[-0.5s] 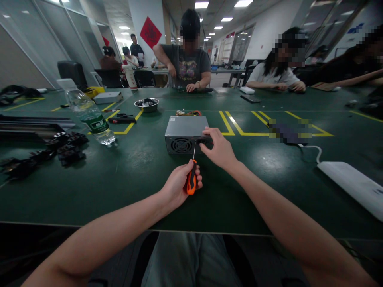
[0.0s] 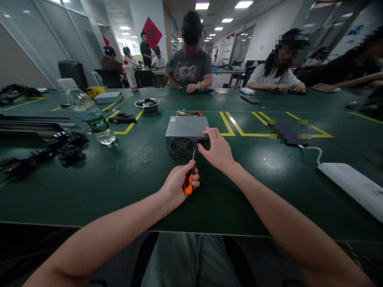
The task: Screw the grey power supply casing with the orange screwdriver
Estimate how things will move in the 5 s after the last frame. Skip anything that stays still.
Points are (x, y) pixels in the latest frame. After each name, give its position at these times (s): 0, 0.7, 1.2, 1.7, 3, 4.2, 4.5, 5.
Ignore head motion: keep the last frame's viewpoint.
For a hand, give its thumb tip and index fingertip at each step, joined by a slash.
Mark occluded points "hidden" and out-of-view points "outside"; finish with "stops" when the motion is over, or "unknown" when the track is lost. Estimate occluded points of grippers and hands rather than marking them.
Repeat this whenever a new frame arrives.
orange and black screwdriver: (191, 171) (192, 171) (192, 171) (192, 170) (196, 171) (203, 170) (205, 171) (209, 173)
left hand: (194, 162)/(195, 166) (191, 160)/(197, 166) (193, 162)/(195, 167) (192, 160)/(195, 165) (195, 164)/(202, 170) (202, 162)/(207, 168) (203, 163)/(209, 168) (211, 165)/(212, 170)
right hand: (200, 144)/(202, 135) (201, 144)/(202, 135) (200, 143)/(203, 135) (200, 142)/(203, 136) (211, 138)/(204, 135) stops

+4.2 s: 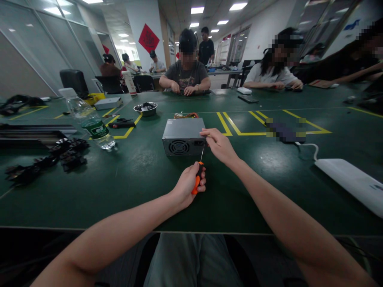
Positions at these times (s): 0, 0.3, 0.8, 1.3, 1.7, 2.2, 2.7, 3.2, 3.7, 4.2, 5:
orange and black screwdriver: (199, 171) (202, 171) (205, 173) (206, 173) (207, 172) (204, 171) (206, 170) (207, 171) (208, 170) (206, 171) (204, 169)
left hand: (198, 162)/(204, 169) (200, 163)/(205, 168) (207, 165)/(208, 170) (202, 163)/(210, 170) (204, 166)/(209, 170) (208, 165)/(205, 171) (203, 164)/(213, 172) (205, 165)/(210, 171) (212, 168)/(210, 173) (211, 170)/(217, 172) (211, 171)/(212, 169)

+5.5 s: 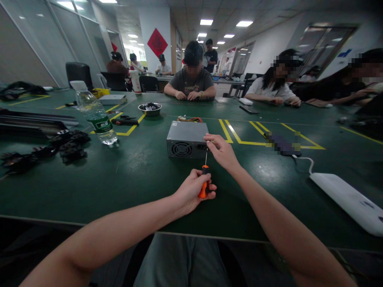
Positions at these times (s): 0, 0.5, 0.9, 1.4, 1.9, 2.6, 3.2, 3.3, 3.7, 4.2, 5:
left hand: (209, 174)/(205, 174) (208, 172)/(216, 174) (210, 172)/(207, 175) (208, 170)/(212, 177) (207, 170)/(217, 176) (205, 169)/(213, 177) (204, 168)/(213, 175) (205, 167)/(210, 172) (206, 166)/(212, 172) (208, 165)/(213, 172) (205, 164)/(215, 170)

